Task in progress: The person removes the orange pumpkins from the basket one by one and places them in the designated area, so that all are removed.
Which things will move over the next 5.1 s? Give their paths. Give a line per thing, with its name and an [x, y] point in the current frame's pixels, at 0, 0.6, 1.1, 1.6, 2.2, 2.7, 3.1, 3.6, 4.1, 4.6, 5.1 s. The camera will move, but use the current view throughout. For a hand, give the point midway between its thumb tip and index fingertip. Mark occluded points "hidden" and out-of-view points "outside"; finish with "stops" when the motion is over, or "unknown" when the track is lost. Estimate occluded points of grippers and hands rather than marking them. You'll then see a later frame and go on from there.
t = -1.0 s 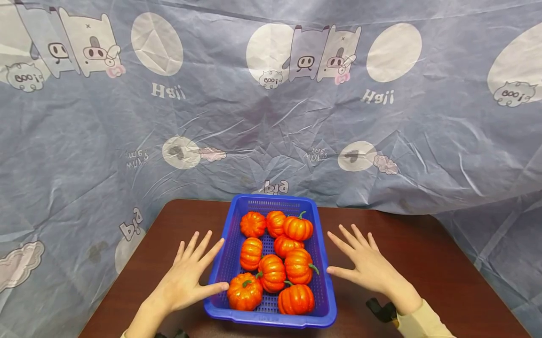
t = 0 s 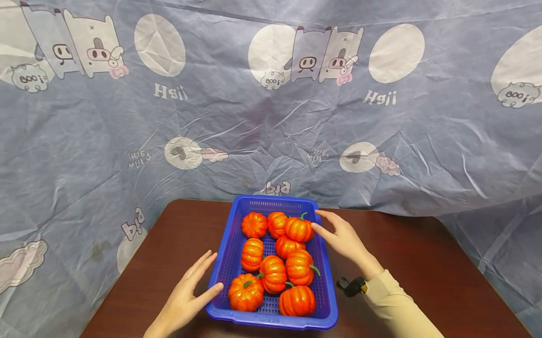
orange pumpkin: [300, 229] [300, 229] [300, 229] [299, 230] [300, 226] [308, 217] [326, 214] [336, 219] [337, 230] [335, 236] [334, 235]
right hand: [320, 218] [313, 211] [314, 210] [312, 212] [316, 213] [329, 208] [347, 205] [357, 211] [354, 220] [349, 227] [350, 228]

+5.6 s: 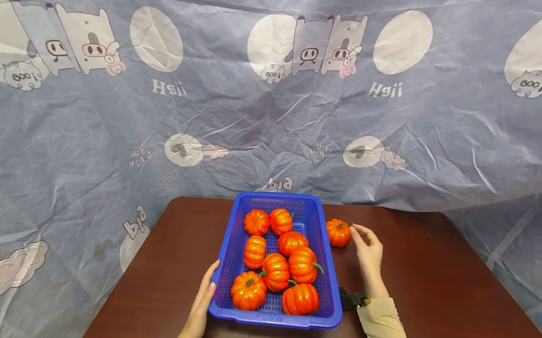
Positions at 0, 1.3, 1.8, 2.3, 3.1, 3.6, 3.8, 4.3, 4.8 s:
orange pumpkin: [303, 265] [303, 265] [303, 265] [302, 266] [302, 267] [299, 264] [301, 262] [313, 249] [336, 239]
right hand: [359, 227] [322, 248] [308, 255] [302, 266] [302, 268] [302, 259] [304, 257] [319, 244] [346, 233]

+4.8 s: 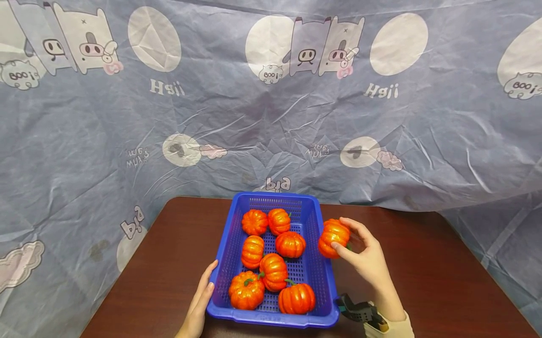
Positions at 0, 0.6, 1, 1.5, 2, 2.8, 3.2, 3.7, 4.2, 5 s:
orange pumpkin: [334, 238] [360, 244] [365, 252] [365, 252] [365, 252] [370, 241] [368, 237] stops
right hand: [343, 233] [365, 234] [367, 240] [369, 241] [372, 250] [382, 245] [379, 244] [382, 242] [379, 227] [340, 233]

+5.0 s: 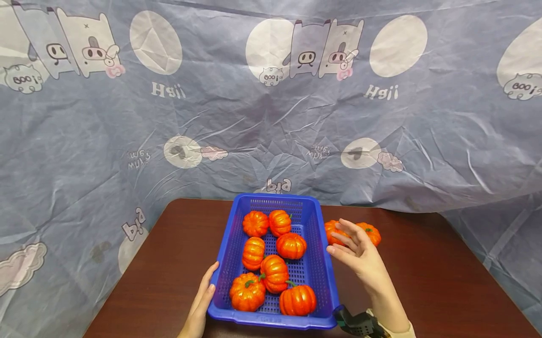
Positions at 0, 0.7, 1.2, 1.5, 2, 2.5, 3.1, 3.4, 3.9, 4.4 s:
orange pumpkin: [274, 274] [274, 274] [274, 274] [274, 274] [274, 274] [274, 274] [276, 273] [275, 261] [303, 229] [346, 214]
right hand: [340, 235] [297, 245] [280, 256] [278, 261] [278, 267] [281, 268] [284, 267] [286, 256] [320, 228] [364, 220]

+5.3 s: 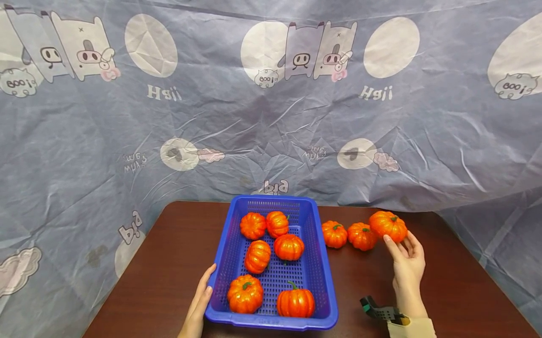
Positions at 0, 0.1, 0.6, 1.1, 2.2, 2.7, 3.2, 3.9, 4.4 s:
orange pumpkin: [388, 226] [391, 228] [395, 239] [393, 245] [390, 238] stops
right hand: [404, 235] [406, 237] [411, 246] [410, 250] [410, 249] [402, 232] [359, 214] [297, 218] [270, 231]

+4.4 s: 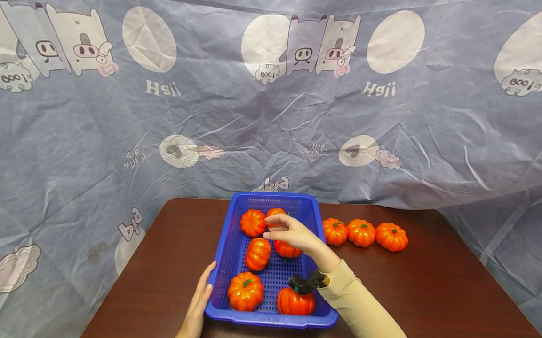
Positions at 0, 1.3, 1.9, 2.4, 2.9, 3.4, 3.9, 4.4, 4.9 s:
orange pumpkin: [258, 253] [248, 255] [248, 258] [250, 259] [250, 255] [249, 243] [257, 221] [287, 214] [319, 216]
right hand: [271, 228] [263, 252] [262, 255] [260, 257] [260, 252] [261, 239] [273, 219] [307, 210] [341, 211]

